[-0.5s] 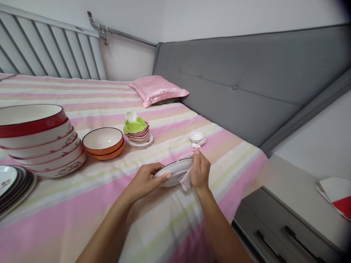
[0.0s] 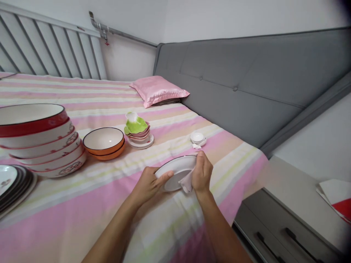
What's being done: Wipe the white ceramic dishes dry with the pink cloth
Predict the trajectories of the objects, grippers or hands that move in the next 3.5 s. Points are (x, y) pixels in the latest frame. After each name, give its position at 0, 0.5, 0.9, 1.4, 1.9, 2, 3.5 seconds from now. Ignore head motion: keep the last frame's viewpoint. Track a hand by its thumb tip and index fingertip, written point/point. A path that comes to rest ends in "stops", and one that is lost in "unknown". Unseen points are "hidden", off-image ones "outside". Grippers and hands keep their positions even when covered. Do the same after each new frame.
small white ceramic plate with dark rim: (176, 173) (174, 178) (167, 181) (168, 177) (167, 176) (165, 178) (162, 183)
pale pink cloth: (188, 180) (175, 168) (173, 162) (180, 168) (181, 167) (173, 160) (174, 155)
left hand: (173, 171)/(168, 181) (175, 173)/(165, 190) (164, 161)/(160, 179) (163, 159)/(159, 180) (160, 158)/(159, 178) (159, 158)/(158, 177) (157, 159)/(156, 177)
right hand: (202, 153)/(194, 162) (182, 165)/(173, 168) (174, 165)/(177, 146) (186, 157)/(182, 147) (189, 159)/(185, 149) (179, 165)/(173, 154) (170, 168)/(164, 155)

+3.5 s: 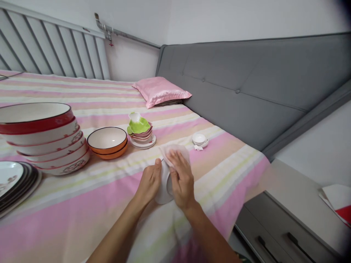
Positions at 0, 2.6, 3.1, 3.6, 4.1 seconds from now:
small white ceramic plate with dark rim: (165, 183) (163, 192) (176, 181) (182, 170) (171, 161)
pale pink cloth: (177, 156) (160, 169) (190, 173) (195, 176) (184, 180)
left hand: (161, 159)/(159, 177) (164, 210)/(163, 204) (168, 208)/(165, 206) (176, 191)/(175, 193) (161, 162)/(165, 152)
right hand: (173, 168)/(167, 155) (166, 171)/(156, 165) (194, 155)/(190, 157) (201, 161)/(197, 163) (190, 163)/(186, 161)

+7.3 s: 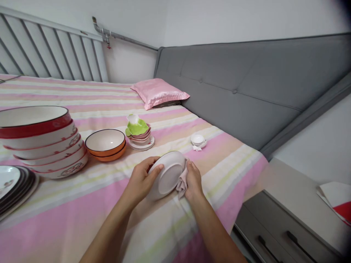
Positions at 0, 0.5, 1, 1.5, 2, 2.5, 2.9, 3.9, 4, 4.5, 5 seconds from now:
small white ceramic plate with dark rim: (168, 175) (166, 173) (167, 174) (169, 174) (170, 174) (164, 175) (171, 175) (175, 168) (172, 167) (167, 173) (163, 177)
pale pink cloth: (183, 182) (179, 160) (159, 161) (182, 165) (184, 173) (166, 159) (175, 157) (187, 181) (186, 182) (183, 181) (178, 160)
left hand: (164, 164)/(165, 160) (171, 173)/(166, 161) unknown
right hand: (188, 160)/(183, 160) (180, 166)/(178, 153) (156, 181)/(147, 167) (185, 160)/(182, 154) (191, 163)/(184, 160) (167, 181)/(158, 166) (183, 162)/(175, 152) (196, 161)/(188, 163) (192, 160)/(186, 161) (189, 160)/(186, 156) (173, 170)/(170, 154)

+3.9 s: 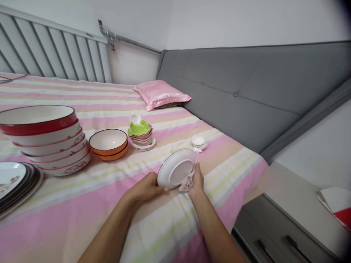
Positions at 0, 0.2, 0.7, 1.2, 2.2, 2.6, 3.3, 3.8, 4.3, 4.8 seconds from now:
small white ceramic plate with dark rim: (176, 169) (173, 168) (168, 173) (164, 176) (169, 174) (171, 174) (157, 179) (162, 168) (162, 172) (162, 173)
pale pink cloth: (187, 182) (186, 182) (183, 182) (179, 161) (181, 170) (183, 180) (167, 163) (160, 176) (167, 189) (174, 193)
right hand: (196, 162)/(188, 164) (192, 161)/(187, 162) (189, 161)/(187, 157) (174, 170)/(172, 154) (185, 161)/(185, 151) (188, 162)/(186, 156) (160, 179)/(150, 167) (149, 198)/(140, 192) (160, 206)/(155, 209) (179, 189)/(178, 197)

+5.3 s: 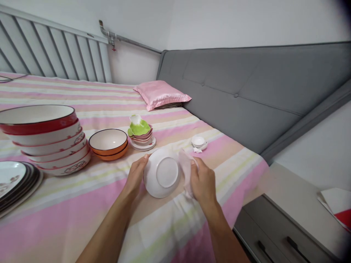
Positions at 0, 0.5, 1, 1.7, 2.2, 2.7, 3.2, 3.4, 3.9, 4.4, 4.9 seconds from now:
small white ceramic plate with dark rim: (162, 172) (162, 174) (164, 172) (164, 173) (160, 176) (163, 174) (164, 174) (164, 174) (167, 170) (172, 169) (172, 176)
pale pink cloth: (186, 172) (176, 167) (169, 176) (192, 173) (167, 160) (174, 162) (181, 173) (174, 184) (158, 187) (171, 188) (186, 180)
left hand: (149, 155)/(157, 153) (156, 158)/(159, 152) (155, 158)/(158, 152) (154, 158)/(157, 152) (156, 159)/(159, 152) (156, 159)/(159, 152) (155, 158)/(157, 152) (155, 158)/(157, 151) (160, 159)/(162, 152) (168, 165)/(172, 156) (169, 166)/(174, 156)
right hand: (194, 163)/(189, 159) (174, 171)/(169, 159) (169, 183)/(158, 184) (202, 161)/(196, 159) (168, 175)/(160, 161) (178, 173)/(173, 157) (181, 186)/(179, 170) (179, 190)/(177, 175) (165, 183)/(161, 170) (178, 169)/(175, 163) (191, 163)/(189, 162)

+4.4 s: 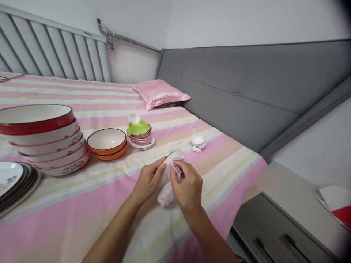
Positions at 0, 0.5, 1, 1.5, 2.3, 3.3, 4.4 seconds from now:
small white ceramic plate with dark rim: (171, 168) (170, 175) (168, 174) (171, 179) (177, 177) (183, 174) (179, 174)
pale pink cloth: (169, 188) (185, 179) (181, 175) (176, 160) (183, 164) (191, 164) (189, 164)
left hand: (166, 164)/(170, 155) (168, 165)/(172, 155) (166, 165)/(172, 159) (176, 175)/(179, 181) (180, 181)/(187, 176) (173, 188)/(169, 194) (170, 189)/(169, 185)
right hand: (176, 168)/(173, 163) (189, 162)/(188, 161) (188, 163)/(187, 157) (179, 170)/(173, 157) (191, 160)/(181, 152) (199, 156)/(190, 150) (196, 156)/(188, 154)

